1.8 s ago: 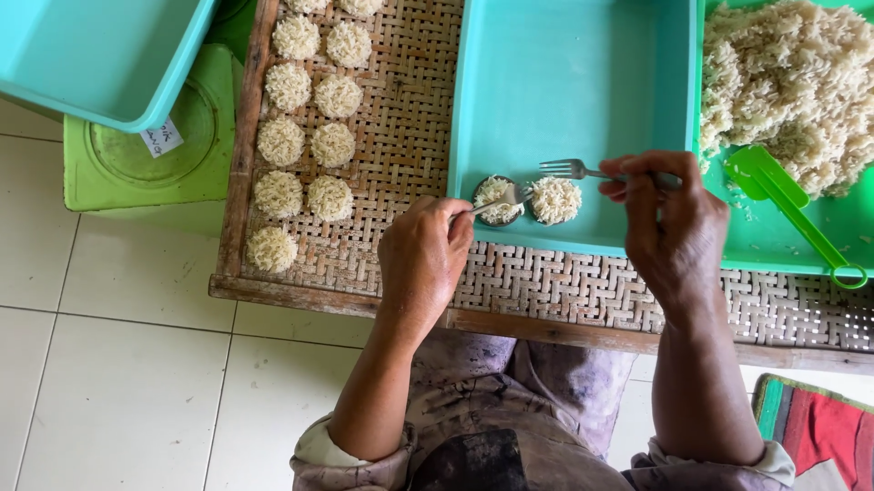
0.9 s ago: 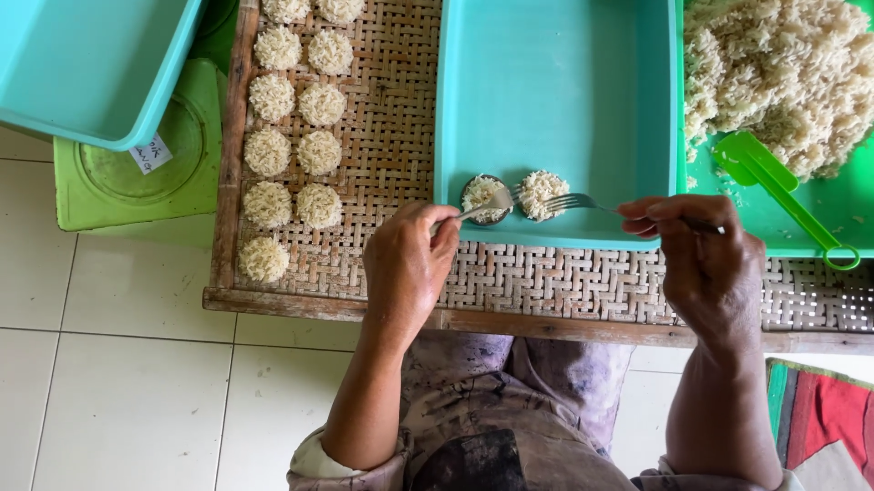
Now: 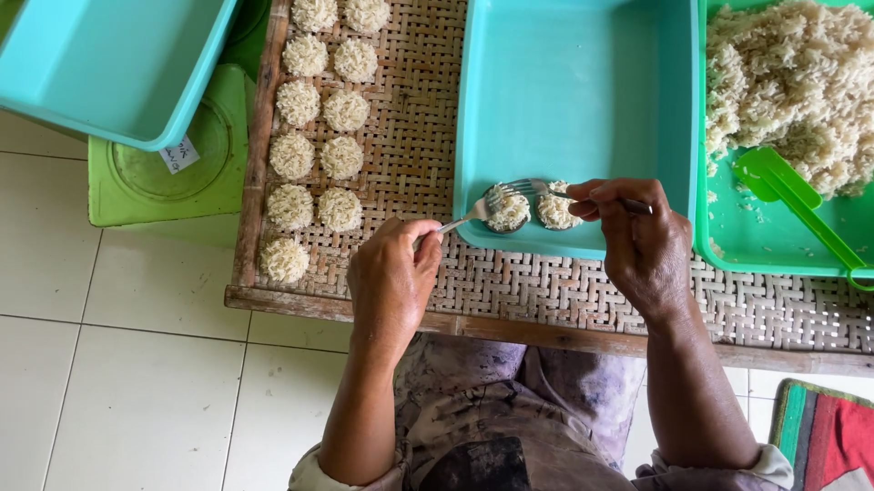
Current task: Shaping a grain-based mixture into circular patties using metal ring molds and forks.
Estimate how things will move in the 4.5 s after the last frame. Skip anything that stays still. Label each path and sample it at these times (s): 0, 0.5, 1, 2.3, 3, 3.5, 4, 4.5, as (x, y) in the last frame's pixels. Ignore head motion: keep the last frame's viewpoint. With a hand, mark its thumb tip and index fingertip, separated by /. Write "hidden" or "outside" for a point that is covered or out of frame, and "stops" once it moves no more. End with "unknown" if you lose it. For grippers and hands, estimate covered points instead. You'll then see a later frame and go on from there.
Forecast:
small silver fork: (457, 222) (461, 214) (469, 213) (466, 211) (437, 219) (446, 229) (451, 224) (451, 221)
left hand: (434, 234)/(432, 227) (437, 227)/(435, 220) (448, 224)/(447, 217) (442, 222)/(442, 214) (414, 233)/(412, 223) (424, 244)/(423, 234) (430, 240)/(429, 231) (430, 234)/(430, 227)
right hand: (607, 191)/(600, 195) (622, 183)/(613, 189) (589, 202)/(580, 203) (599, 197)/(590, 203) (607, 178)/(598, 182) (599, 187)/(591, 191) (598, 189)/(590, 194) (607, 185)/(599, 188)

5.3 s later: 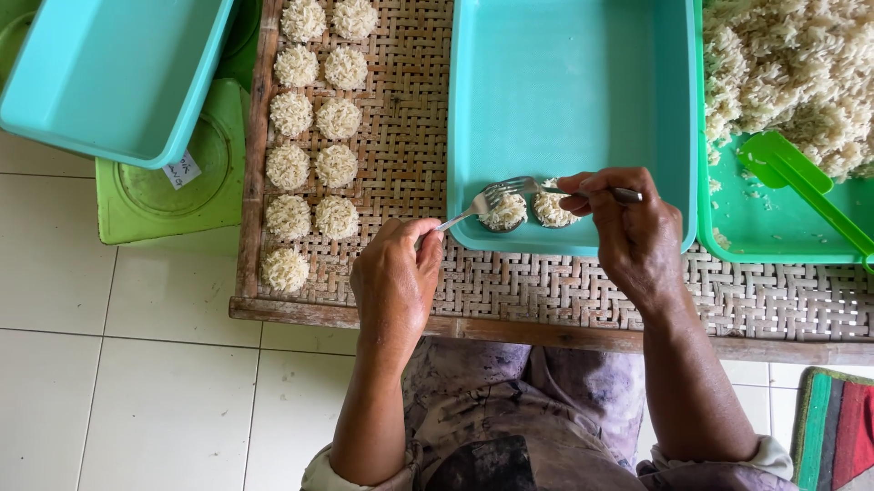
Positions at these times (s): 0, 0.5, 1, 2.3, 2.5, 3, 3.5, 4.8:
small silver fork: (455, 220) (453, 219) (460, 223) (455, 223) (453, 220) (454, 217) (450, 218) (456, 238)
larger metal fork: (563, 190) (562, 190) (559, 194) (580, 197) (595, 202) (567, 190) (574, 194) (590, 214)
right hand: (599, 182)/(590, 187) (597, 183)/(588, 186) (589, 190)/(580, 193) (613, 188)/(606, 193) (635, 194)/(627, 197) (601, 184)/(590, 186) (607, 190)/(599, 193) (624, 209)/(615, 213)

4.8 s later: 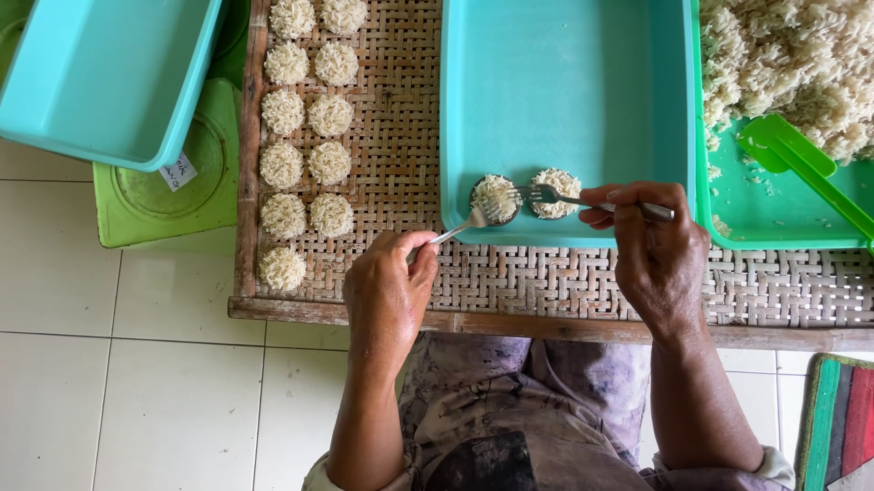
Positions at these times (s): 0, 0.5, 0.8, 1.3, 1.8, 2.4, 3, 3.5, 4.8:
small silver fork: (452, 232) (462, 230) (460, 230) (440, 214) (415, 215) (431, 223) (447, 231) (448, 236) (450, 218)
larger metal fork: (589, 203) (563, 210) (583, 205) (562, 185) (554, 217) (543, 193) (575, 204) (555, 195) (563, 189)
left hand: (429, 246)/(429, 238) (438, 240)/(438, 232) (440, 242)/(439, 233) (419, 227)/(420, 218) (393, 237)/(391, 227) (414, 239)/(412, 230) (425, 245)/(424, 237) (424, 250)/(425, 243) (426, 230)/(427, 222)
right hand: (623, 197)/(613, 201) (597, 208)/(585, 208) (615, 199)/(603, 199) (596, 184)/(582, 184) (578, 211)/(567, 211) (577, 188)/(568, 193) (606, 198)/(592, 199) (589, 191)/(577, 194) (596, 186)/(583, 189)

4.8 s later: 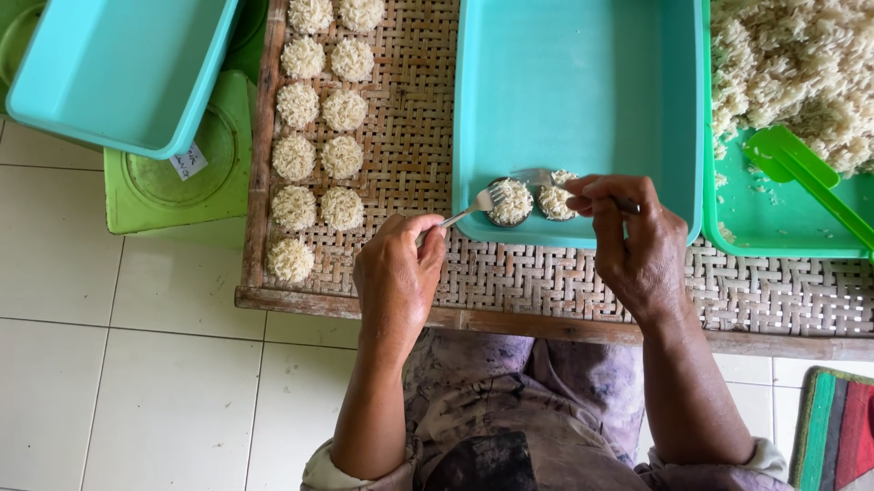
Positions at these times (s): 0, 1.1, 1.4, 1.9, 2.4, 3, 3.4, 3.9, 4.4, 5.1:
small silver fork: (459, 215) (453, 237) (444, 231) (481, 228) (506, 229) (492, 218) (458, 208) (450, 213) (448, 215) (444, 218)
larger metal fork: (574, 190) (578, 219) (600, 211) (633, 218) (644, 210) (618, 189) (612, 186) (575, 189) (563, 199) (596, 199)
left hand: (434, 227)/(435, 219) (425, 249)/(425, 239) (419, 248)/(418, 238) (458, 246)/(456, 235) (484, 243)/(482, 234) (470, 227)/(470, 219) (431, 222)/(431, 213) (428, 226)/(427, 216) (426, 229)/(425, 222) (425, 232)/(425, 226)
right hand: (606, 187)/(593, 190) (606, 217)/(599, 219) (626, 214)/(623, 212) (664, 221)/(670, 218) (674, 216)/(679, 213) (648, 189)/(638, 194) (642, 186)/(629, 190) (602, 189)/(589, 189) (601, 197)/(591, 198) (636, 202)/(626, 207)

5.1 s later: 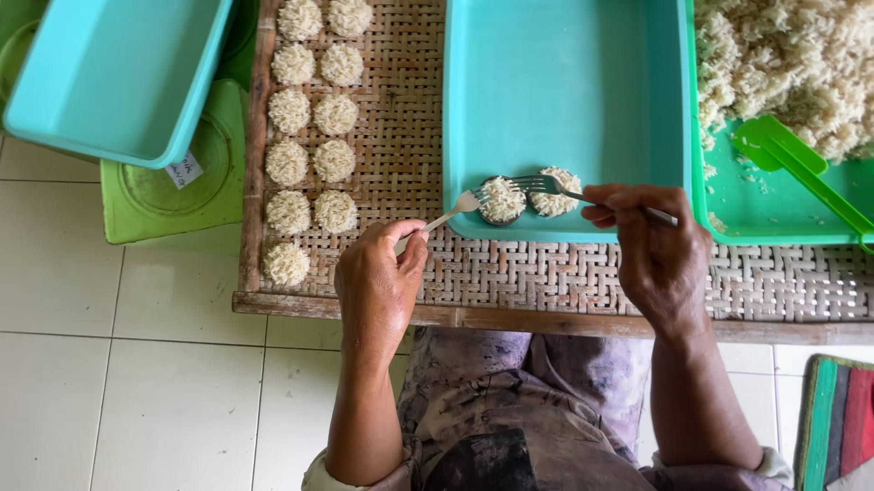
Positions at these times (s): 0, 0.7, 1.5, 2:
small silver fork: (440, 221) (488, 237) (522, 232) (534, 222)
larger metal fork: (587, 198) (633, 214) (656, 219) (667, 215)
left hand: (421, 234)/(421, 229) (467, 253)/(463, 244) (503, 245)/(498, 236) (513, 234)/(512, 226)
right hand: (626, 200)/(616, 204) (662, 221)/(668, 217) (689, 225)/(690, 218) (696, 217)/(693, 217)

